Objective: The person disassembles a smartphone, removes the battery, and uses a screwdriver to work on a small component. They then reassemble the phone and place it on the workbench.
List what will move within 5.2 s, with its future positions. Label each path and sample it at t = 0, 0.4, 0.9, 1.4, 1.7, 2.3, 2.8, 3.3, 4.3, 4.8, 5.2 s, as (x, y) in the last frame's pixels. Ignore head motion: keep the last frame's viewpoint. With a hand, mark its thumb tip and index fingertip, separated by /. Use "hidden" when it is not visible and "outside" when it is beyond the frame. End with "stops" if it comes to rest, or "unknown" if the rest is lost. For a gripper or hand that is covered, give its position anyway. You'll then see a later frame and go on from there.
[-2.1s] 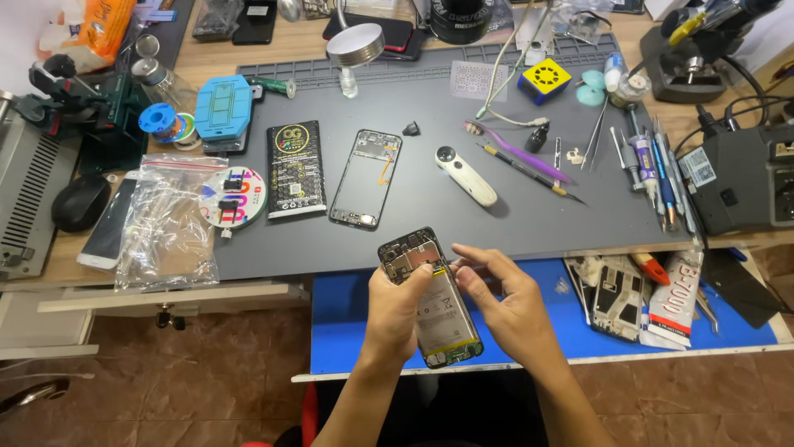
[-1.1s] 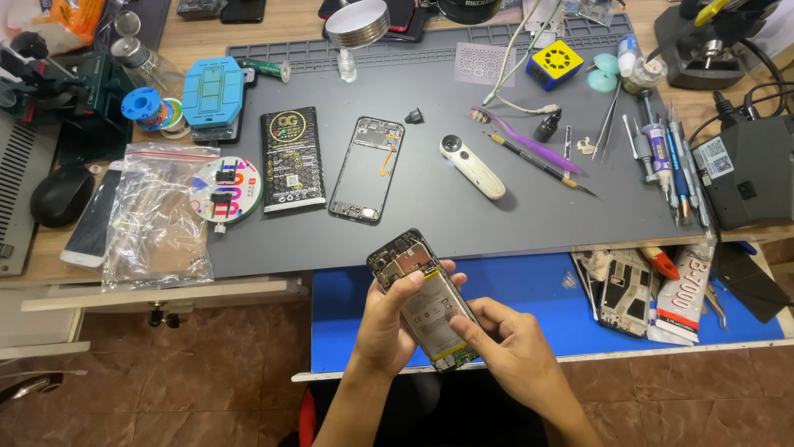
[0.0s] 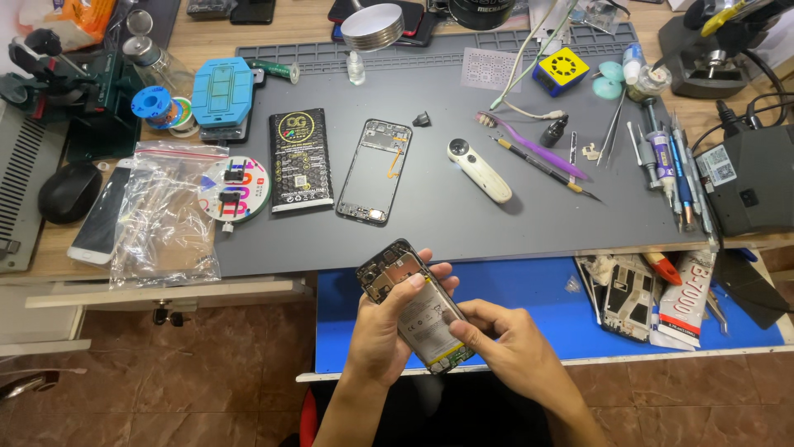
smartphone with exposed battery: (418, 308) (399, 314) (351, 305) (302, 324) (327, 315) (391, 272) (409, 247) (411, 251) (423, 258) (423, 240) (426, 233)
black phone midframe: (375, 171) (375, 171) (375, 171) (382, 178) (433, 199) (466, 197) (438, 217) (425, 236) (441, 248) (430, 230) (439, 226)
white handheld magnifier: (479, 170) (478, 167) (623, 171) (625, 181) stops
left hand: (421, 279)/(429, 255) (397, 282)/(406, 259) (338, 275)/(348, 257) (282, 296)/(291, 272) (311, 283)/(321, 262) (385, 238)/(388, 222) (382, 206)/(413, 188) (401, 213)/(421, 198) (410, 202)/(446, 199) (393, 199)/(432, 190) (413, 235)/(448, 198)
right hand: (450, 324)/(439, 324) (465, 183)/(486, 164) (605, 172)/(640, 155) (410, 188)/(417, 192) (464, 192)/(464, 196) (500, 197)/(493, 192) (444, 246)/(444, 229) (449, 243)/(438, 220) (434, 235)/(419, 227) (433, 294)/(455, 202) (444, 286)/(472, 197)

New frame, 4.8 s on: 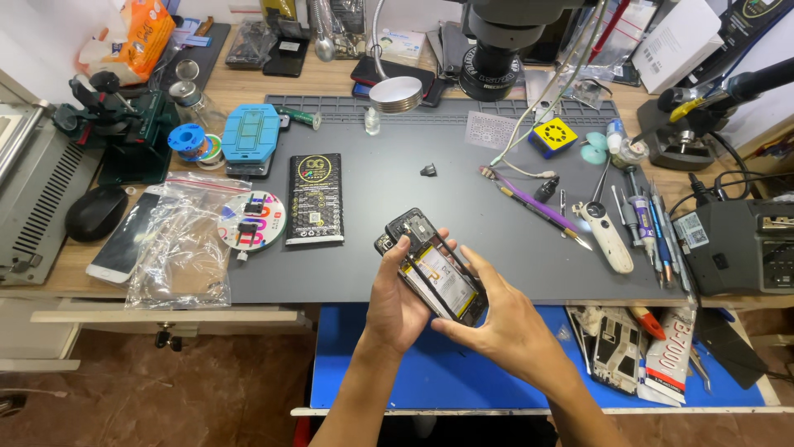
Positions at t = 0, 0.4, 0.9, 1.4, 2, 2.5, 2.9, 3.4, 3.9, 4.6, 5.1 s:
smartphone with exposed battery: (429, 277) (434, 271) (431, 276) (434, 290) (444, 294) (446, 299) stops
black phone midframe: (437, 268) (447, 264) (445, 268) (450, 287) (462, 290) stops
left hand: (405, 238)/(439, 232) (424, 271)/(454, 240) (439, 288)/(451, 244) (447, 295)/(463, 259) (458, 302)/(471, 283) (461, 304)/(468, 289) (463, 301)/(470, 287) (463, 299)/(472, 287) (461, 301)/(468, 288) (462, 300)/(467, 286) (464, 302)/(466, 296)
right hand: (436, 329)/(459, 245) (447, 322)/(475, 241) (442, 331)/(472, 250) (456, 293)/(454, 270) (455, 286)/(459, 275) (460, 281)/(459, 277) (457, 286)/(454, 274) (457, 286)/(448, 274) (459, 287)/(451, 276) (458, 287)/(454, 275) (457, 292)/(442, 276)

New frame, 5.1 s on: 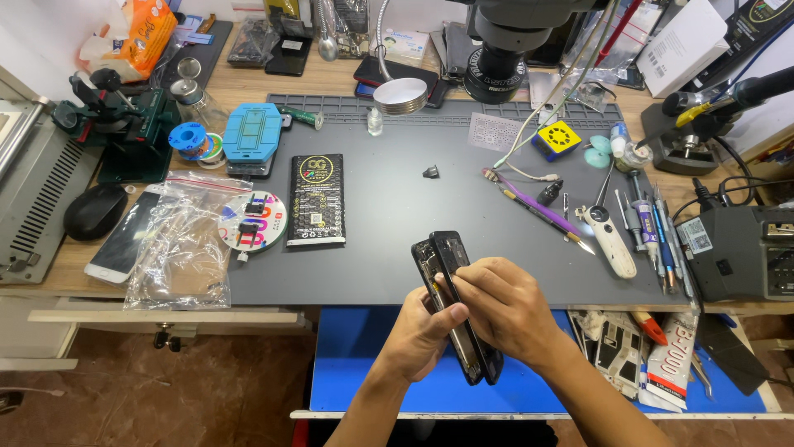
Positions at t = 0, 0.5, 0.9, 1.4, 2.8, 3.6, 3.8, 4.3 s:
smartphone with exposed battery: (444, 305) (446, 312) (460, 324) (463, 308) (457, 310) (462, 322) (450, 312) (436, 300)
black phone midframe: (460, 299) (461, 309) (475, 318) (466, 305) (460, 309) (463, 320) (450, 310) (436, 298)
left hand: (466, 307)/(468, 300) (442, 311)/(477, 275) (453, 322)/(494, 301) (424, 282)/(488, 285) (445, 291)/(470, 260) (447, 299)/(480, 291) (431, 294)/(461, 283) (413, 285)/(446, 272)
right hand: (460, 297)/(444, 280) (490, 283)/(478, 262) (476, 286)/(467, 237) (477, 280)/(471, 232) (467, 282)/(457, 239) (447, 248)/(444, 260) (466, 219)/(450, 225) (471, 231)/(455, 228)

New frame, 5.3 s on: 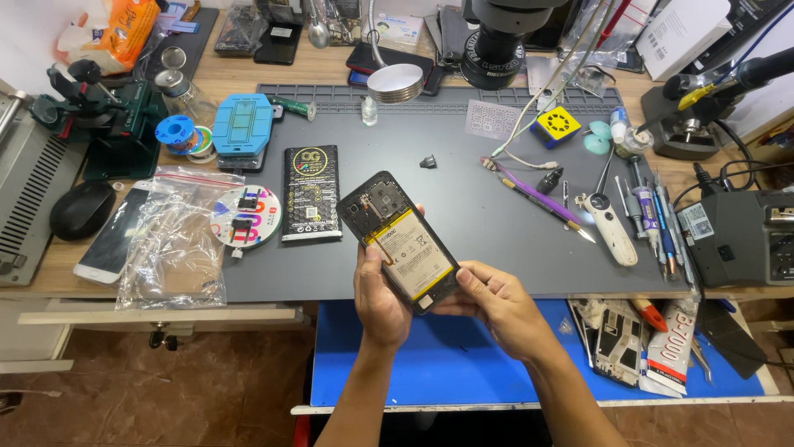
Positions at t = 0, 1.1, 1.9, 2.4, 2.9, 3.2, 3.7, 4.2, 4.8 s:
smartphone with exposed battery: (401, 243) (455, 246) (464, 235) (464, 236) (462, 237) (457, 242) (470, 257) (463, 262) (465, 265)
black phone midframe: (401, 242) (455, 245) (468, 235) (468, 236) (466, 237) (458, 243) (470, 258) (463, 263) (465, 268)
left hand: (374, 247)/(384, 205) (444, 262)/(456, 234) (461, 273)/(454, 232) (462, 276)/(454, 236) (462, 271)/(453, 232) (453, 262)/(457, 232) (447, 270)/(459, 252) (452, 272)/(460, 256) (456, 275)/(461, 266)
right hand: (455, 270)/(432, 272) (476, 249)/(450, 252) (467, 258)/(477, 197) (467, 258)/(474, 203) (468, 253)/(480, 192) (480, 236)/(479, 199) (500, 247)/(486, 236) (502, 254)/(492, 249) (477, 265)/(471, 260)

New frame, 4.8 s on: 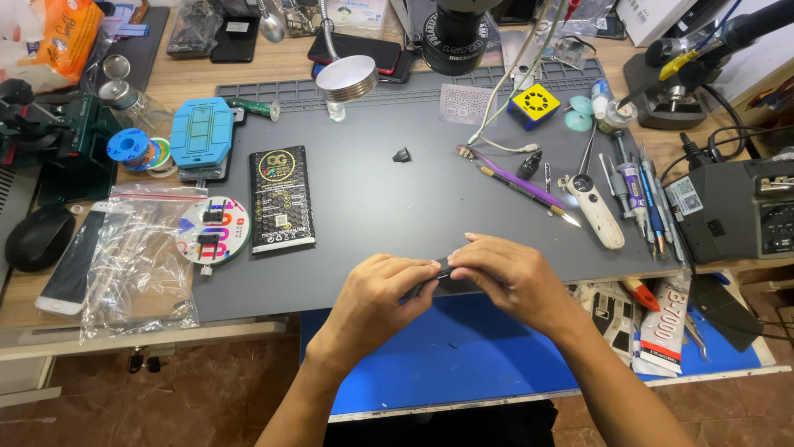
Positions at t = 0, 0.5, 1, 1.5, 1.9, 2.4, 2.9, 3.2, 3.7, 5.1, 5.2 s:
smartphone with exposed battery: (442, 271) (443, 275) (439, 276) (438, 278) (410, 216) (386, 212) (370, 195) (368, 195) (375, 199) (327, 195) (338, 197)
black phone midframe: (442, 273) (443, 278) (439, 279) (438, 280) (410, 215) hidden hidden hidden hidden hidden hidden
left hand: (433, 281)/(436, 272) (434, 284)/(437, 272) (433, 283)/(437, 272) (430, 284)/(436, 271) (388, 221)/(390, 204) (426, 218)/(381, 184) (395, 205)/(342, 178) (404, 207)/(344, 172) (408, 215)/(343, 171) (370, 196)/(303, 188) (364, 196)/(313, 186)
right hand: (454, 270)/(447, 265) (448, 275)/(447, 267) (443, 276)/(445, 270) (443, 275)/(446, 266) (420, 250)/(444, 206) (411, 251)/(419, 205) (419, 193)/(408, 196) (393, 187)/(391, 187) (397, 190)/(400, 196) (379, 228)/(373, 208) (374, 237)/(369, 212)

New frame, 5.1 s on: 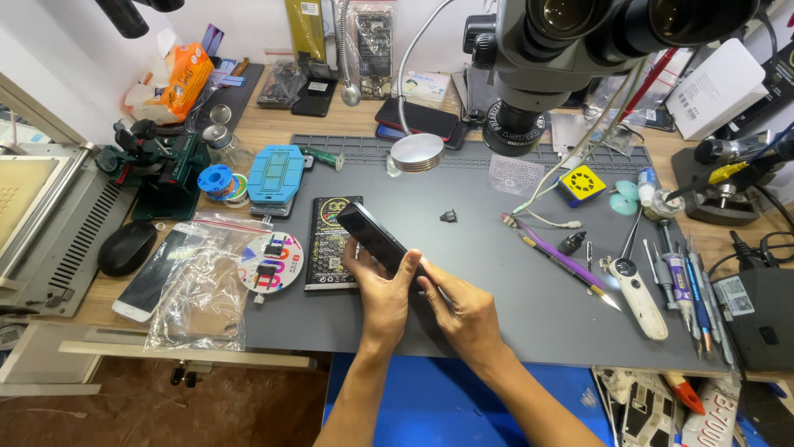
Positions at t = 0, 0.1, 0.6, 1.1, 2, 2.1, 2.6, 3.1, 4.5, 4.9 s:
smartphone with exposed battery: (380, 245) (389, 248) (413, 252) (414, 252) (397, 269) (393, 279) (390, 287) (390, 288) (422, 247) (414, 246)
left hand: (419, 251)/(358, 235) (413, 251)/(366, 233) (445, 267)/(388, 222) (450, 269)/(394, 223) (333, 237)/(400, 220) (338, 240)/(403, 231) (324, 245)/(407, 231) (326, 247)/(409, 232) (436, 264)/(401, 228) (446, 267)/(393, 223)
right hand: (424, 282)/(420, 263) (419, 290)/(417, 266) (431, 246)/(430, 246) (432, 245)/(437, 249) (444, 288)/(431, 276) (438, 296)/(426, 286) (435, 303)/(421, 295) (436, 304)/(421, 295) (458, 286)/(444, 274) (454, 280)/(450, 282)

